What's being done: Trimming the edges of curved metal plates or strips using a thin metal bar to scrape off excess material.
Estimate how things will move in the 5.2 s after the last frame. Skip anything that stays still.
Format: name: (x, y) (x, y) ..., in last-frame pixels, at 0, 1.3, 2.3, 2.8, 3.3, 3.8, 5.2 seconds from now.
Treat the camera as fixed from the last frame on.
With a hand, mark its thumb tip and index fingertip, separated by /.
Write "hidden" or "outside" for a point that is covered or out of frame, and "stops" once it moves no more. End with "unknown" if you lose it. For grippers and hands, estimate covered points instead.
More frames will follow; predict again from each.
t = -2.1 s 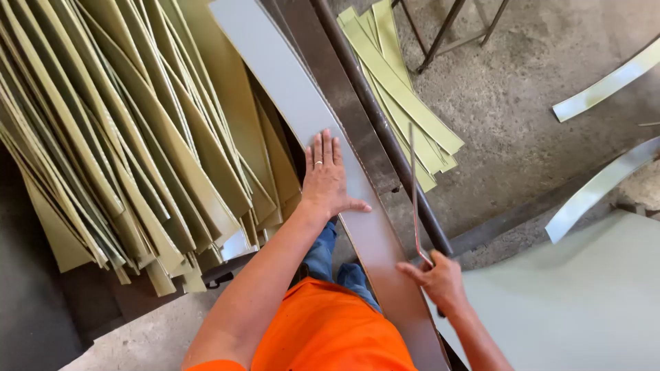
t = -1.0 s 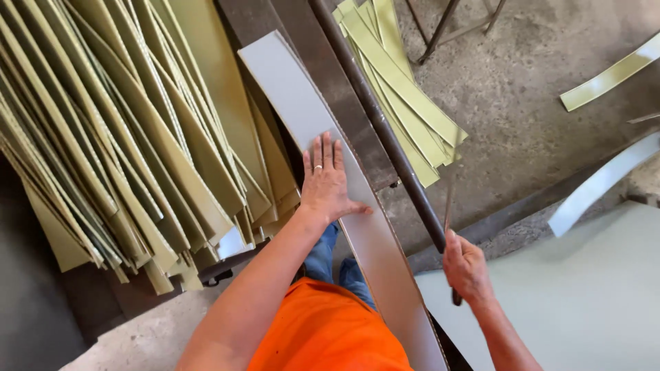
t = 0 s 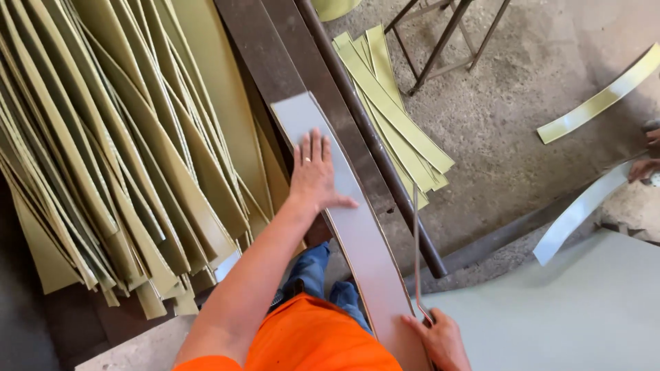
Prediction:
curved gray metal strip: (371, 263) (367, 266) (368, 265) (364, 258) (364, 256) (365, 257) (389, 285)
flat metal bar with black handle: (418, 273) (397, 215) (386, 189) (384, 182) (405, 166) (378, 173) (439, 226)
left hand: (354, 210)/(321, 134) (347, 205)/(319, 136) (340, 193)/(305, 123) (339, 185)/(302, 112) (341, 186)/(305, 116) (341, 188)/(304, 117) (363, 235)/(328, 166)
right hand: (406, 317)/(427, 327) (405, 245)/(420, 265) (384, 223)/(405, 235) (391, 214)/(402, 233) (407, 174)/(411, 199) (382, 190)/(395, 203) (438, 275)/(448, 292)

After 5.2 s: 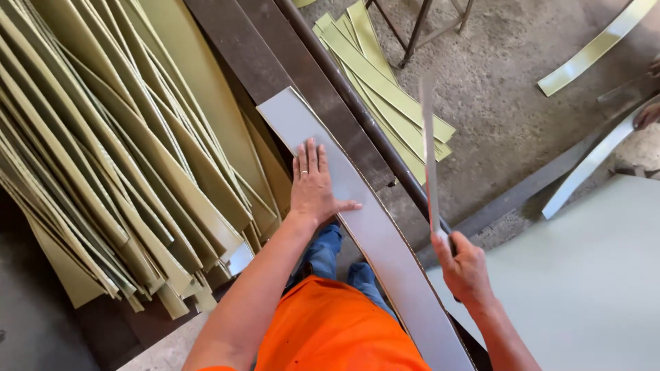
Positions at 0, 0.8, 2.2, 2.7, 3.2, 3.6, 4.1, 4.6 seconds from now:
curved gray metal strip: (389, 253) (376, 243) (261, 108) (262, 108) (263, 100) (260, 105) stops
flat metal bar with black handle: (432, 191) (434, 250) (394, 208) (370, 212) (394, 201) (386, 238) (402, 210) (413, 217)
left hand: (359, 208)/(317, 145) (355, 208)/(313, 141) (324, 201)/(309, 199) (336, 212)/(295, 159) stops
right hand: (436, 237)/(449, 254) (419, 295)/(442, 303) (405, 262)/(410, 265) (388, 264)/(393, 268) (407, 251)/(413, 269) (410, 277)/(422, 291) (413, 266)/(427, 280) (415, 275)/(422, 285)

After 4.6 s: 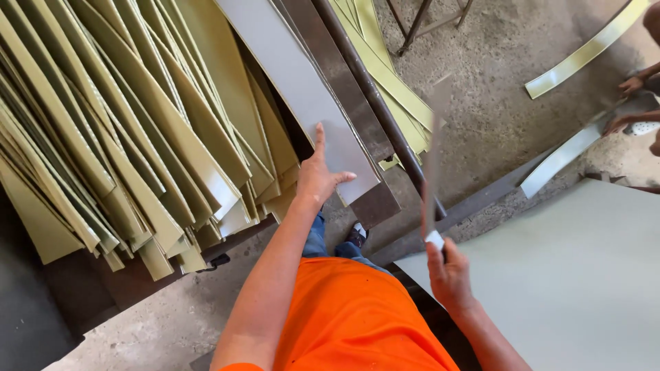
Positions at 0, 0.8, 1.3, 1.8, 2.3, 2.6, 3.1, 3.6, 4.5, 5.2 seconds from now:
curved gray metal strip: (287, 64) (281, 65) (289, 63) (284, 65) (292, 70) (288, 73) (292, 75) (287, 69) (295, 78) (297, 76)
flat metal bar with black handle: (430, 191) (391, 211) (408, 187) (397, 224) (423, 116) (375, 150) (399, 134) (385, 184) (358, 102) (367, 135)
left hand: (354, 178)/(314, 123) (353, 180)/(314, 125) (351, 182)/(314, 126) (353, 184)/(316, 128) (343, 170)/(304, 110) (344, 172)/(306, 113) (344, 174)/(307, 113) (345, 176)/(308, 114) (334, 141)/(291, 75) (335, 139)/(289, 73)
right hand: (430, 246)/(434, 258) (405, 252)/(421, 261) (414, 238)/(427, 251) (409, 267)/(425, 275) (415, 206)/(426, 218) (390, 191)/(404, 202) (402, 206)/(415, 217) (394, 221)/(413, 231) (372, 148)/(389, 161) (379, 170)/(396, 180)

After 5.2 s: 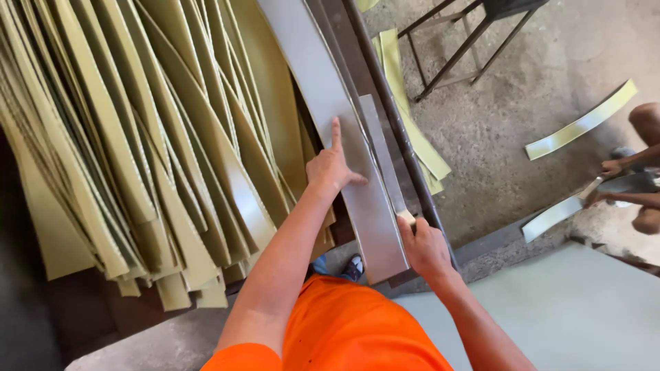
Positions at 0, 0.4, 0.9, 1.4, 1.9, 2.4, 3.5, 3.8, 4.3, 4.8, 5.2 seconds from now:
curved gray metal strip: (335, 122) (342, 121) (338, 117) (342, 121) (342, 122) (333, 118) (328, 120) (331, 121) (335, 110) (321, 116) (341, 136)
flat metal bar with black handle: (393, 185) (447, 169) (418, 198) (401, 210) (444, 194) (428, 217) (393, 221) (409, 209) (411, 204) (439, 240) (453, 258)
left hand: (363, 186)/(327, 117) (371, 186)/(338, 120) (367, 191)/(363, 121) (371, 198)/(358, 134) (373, 198)/(361, 135) (364, 201)/(366, 138) (365, 201)/(340, 131) (367, 202)/(341, 131) (362, 201)/(339, 128) (404, 262)/(384, 197) (391, 203)/(357, 149)
right hand: (401, 221)/(416, 234) (442, 230)/(445, 252) (434, 242)/(436, 261) (425, 239)/(432, 264) (453, 232)/(449, 256) (435, 259)/(439, 278) (402, 259)/(418, 269) (408, 253)/(423, 265) (408, 245)/(423, 262) (417, 277)/(423, 290) (414, 296)/(420, 309)

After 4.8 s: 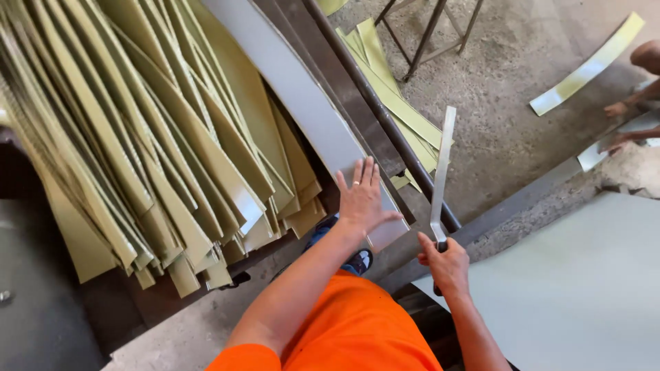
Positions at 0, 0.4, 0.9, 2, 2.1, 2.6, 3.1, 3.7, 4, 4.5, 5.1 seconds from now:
curved gray metal strip: (298, 95) (323, 112) (336, 144) (338, 148) (344, 149) (346, 147) (353, 151) (349, 141) (354, 149) (347, 145) (378, 215)
flat metal bar with black handle: (437, 198) (457, 216) (435, 192) (401, 198) (408, 193) (434, 164) (408, 130) (380, 153) (393, 130) (423, 196) (455, 245)
left hand: (402, 222)/(373, 163) (380, 167)/(339, 121) (370, 180)/(336, 114) (361, 175)/(325, 107) (361, 176)/(325, 107) (363, 176)/(327, 109) (348, 146)/(310, 82) (349, 144)/(310, 79) (348, 144)/(310, 78) (348, 146)/(312, 81) (350, 160)/(321, 90)
right hand: (420, 237)/(429, 250) (422, 259)/(431, 271) (438, 244)/(450, 259) (417, 225)/(436, 235) (414, 226)/(433, 237) (427, 215)/(443, 232) (413, 181)/(429, 198) (398, 178)/(416, 187) (402, 169)/(419, 185) (411, 232)/(428, 249) (449, 288)/(459, 299)

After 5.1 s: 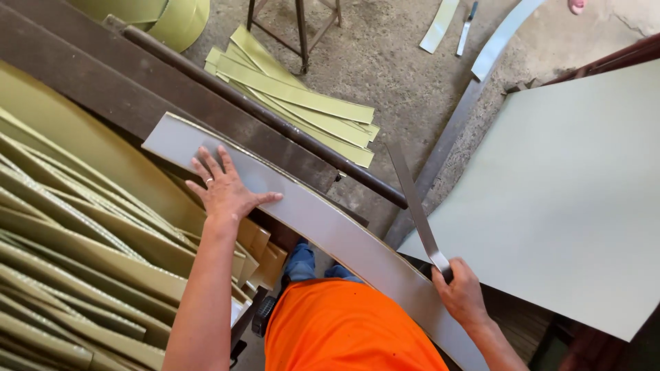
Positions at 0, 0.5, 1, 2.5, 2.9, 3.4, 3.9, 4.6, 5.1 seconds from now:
curved gray metal strip: (335, 235) (328, 235) (320, 233) (322, 231) (318, 231) (313, 228) (319, 230) (330, 232) (331, 230)
flat metal bar with black handle: (421, 222) (329, 176) (345, 143) (291, 174) (269, 174) (234, 128) (287, 150) (341, 198) (366, 191)
left hand: (282, 197)/(216, 143) (278, 206)/(212, 155) (279, 209)/(209, 157) (268, 198)/(195, 155) (267, 197)/(195, 155) (267, 199)/(196, 155) (265, 199)/(194, 153) (299, 212)/(231, 166) (305, 215)/(235, 164)
right hand: (433, 267)/(446, 271) (364, 227)/(379, 236) (373, 213)/(385, 227) (323, 196)/(346, 197) (301, 193)/(327, 191) (271, 166)/(299, 170) (317, 195)/(340, 195) (372, 235)/(395, 237) (391, 230)/(412, 232)

